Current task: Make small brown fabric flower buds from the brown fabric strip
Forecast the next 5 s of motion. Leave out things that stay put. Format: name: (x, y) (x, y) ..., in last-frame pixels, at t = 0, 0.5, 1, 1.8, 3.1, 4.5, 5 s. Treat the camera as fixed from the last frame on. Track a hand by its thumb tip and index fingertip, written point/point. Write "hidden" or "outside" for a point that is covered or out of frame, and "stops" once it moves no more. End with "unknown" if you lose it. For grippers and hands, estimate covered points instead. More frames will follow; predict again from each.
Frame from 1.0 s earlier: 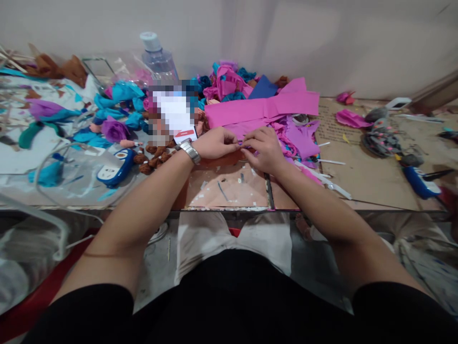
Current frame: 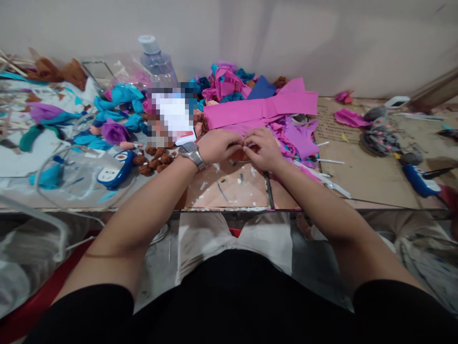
brown fabric strip: (208, 166) (208, 166) (209, 165) (213, 162) (209, 161) (227, 140) (230, 139)
left hand: (240, 148)/(240, 149) (239, 148)/(239, 148) (236, 146)/(235, 148) (233, 147)/(234, 149) (235, 149)/(238, 151) (213, 134)/(220, 131) (212, 133)/(220, 128)
right hand: (243, 148)/(244, 149) (244, 149)/(244, 149) (244, 146)/(245, 147) (242, 148)/(241, 148) (240, 150)/(237, 149) (266, 133)/(260, 130) (276, 126)/(271, 126)

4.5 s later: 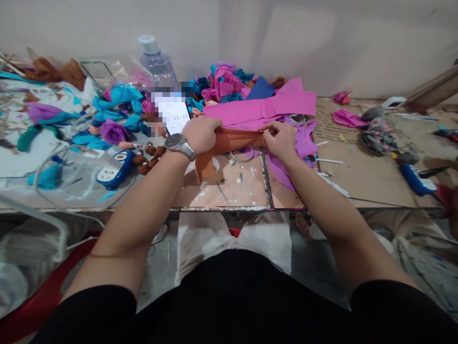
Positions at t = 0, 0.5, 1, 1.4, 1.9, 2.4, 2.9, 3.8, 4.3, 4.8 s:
brown fabric strip: (226, 140) (229, 139) (232, 149) (239, 155) (237, 142) (234, 135) (219, 160) (217, 161) (213, 174) (213, 175)
left hand: (213, 134)/(219, 132) (212, 133)/(219, 128) (221, 133)/(225, 130) (237, 148)/(236, 147) (222, 142)/(227, 141) (210, 130)/(215, 131) (216, 126)/(216, 131) (207, 119)/(204, 125) (238, 152)/(232, 150) (236, 151)/(233, 153)
right hand: (265, 133)/(259, 130) (275, 126)/(270, 126) (256, 142)/(251, 139) (244, 148)/(239, 146) (267, 131)/(262, 128) (282, 123)/(277, 120) (257, 140)/(252, 137) (259, 145)/(251, 140) (248, 148)/(240, 142) (241, 153)/(237, 148)

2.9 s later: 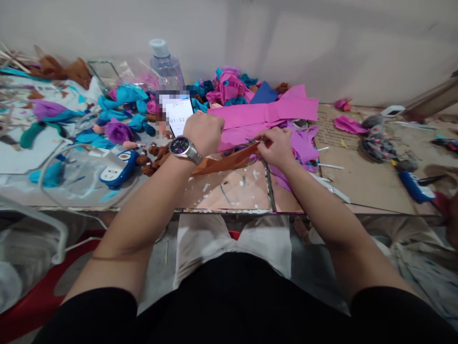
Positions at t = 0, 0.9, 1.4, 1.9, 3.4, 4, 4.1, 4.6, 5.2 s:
brown fabric strip: (222, 162) (220, 163) (216, 176) (216, 177) (219, 160) (167, 158) (167, 158) (166, 160) (163, 159)
left hand: (221, 129)/(220, 133) (213, 122)/(209, 128) (242, 155)/(235, 153) (240, 154)/(237, 156) (223, 151)/(229, 152) (237, 154)/(239, 152) (241, 154)/(241, 155) (238, 153)/(239, 155) (242, 154)/(235, 162)
right hand: (261, 144)/(255, 140) (262, 149)/(255, 144) (252, 152)/(244, 146) (245, 156)/(241, 151) (258, 150)/(257, 150) (247, 156)/(247, 157) (246, 156)/(246, 157) (250, 154)/(244, 153) (244, 153)/(243, 153)

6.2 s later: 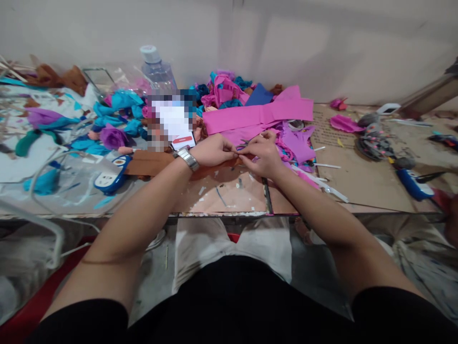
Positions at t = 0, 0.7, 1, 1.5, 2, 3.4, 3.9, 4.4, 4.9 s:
left hand: (237, 156)/(234, 161) (239, 152)/(234, 158) (241, 152)/(234, 158) (239, 151)/(233, 158) (238, 152)/(234, 158) (241, 151)/(238, 154) (242, 154)/(240, 157) (240, 154)/(241, 154) (236, 157)/(235, 156)

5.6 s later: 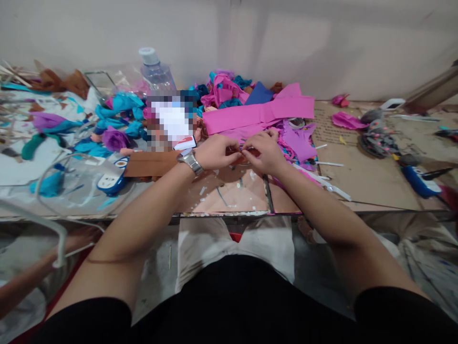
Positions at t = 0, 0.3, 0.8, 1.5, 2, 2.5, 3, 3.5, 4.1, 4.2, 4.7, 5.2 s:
left hand: (240, 154)/(237, 156) (241, 151)/(237, 156) (243, 151)/(241, 153) (237, 152)/(238, 154) (234, 155)/(236, 156) (226, 148)/(230, 150) (225, 149)/(228, 149) (235, 151)/(234, 154) (235, 150)/(233, 153) (232, 148)/(231, 151) (229, 149)/(231, 149) (238, 153)/(235, 157)

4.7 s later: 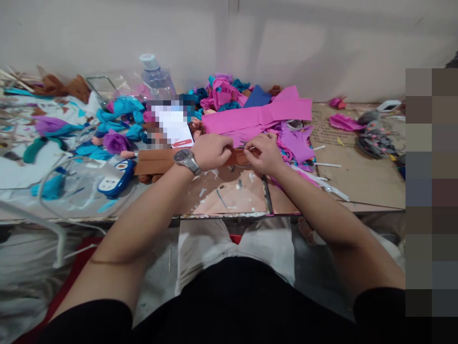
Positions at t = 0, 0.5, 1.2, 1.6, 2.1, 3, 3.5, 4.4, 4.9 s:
left hand: (227, 151)/(230, 151) (236, 154)/(234, 159) (234, 157)/(232, 163) (233, 158)/(232, 163) (232, 156)/(231, 161) (237, 154)/(234, 159) (238, 156)/(235, 159) (241, 152)/(240, 153) (238, 155)/(236, 157)
right hand: (245, 152)/(245, 153) (241, 155)/(242, 154) (239, 155)/(238, 155) (239, 155)/(237, 155) (240, 156)/(236, 156) (239, 155)/(238, 155) (240, 156)/(240, 157) (245, 151)/(245, 153) (244, 155)/(243, 155)

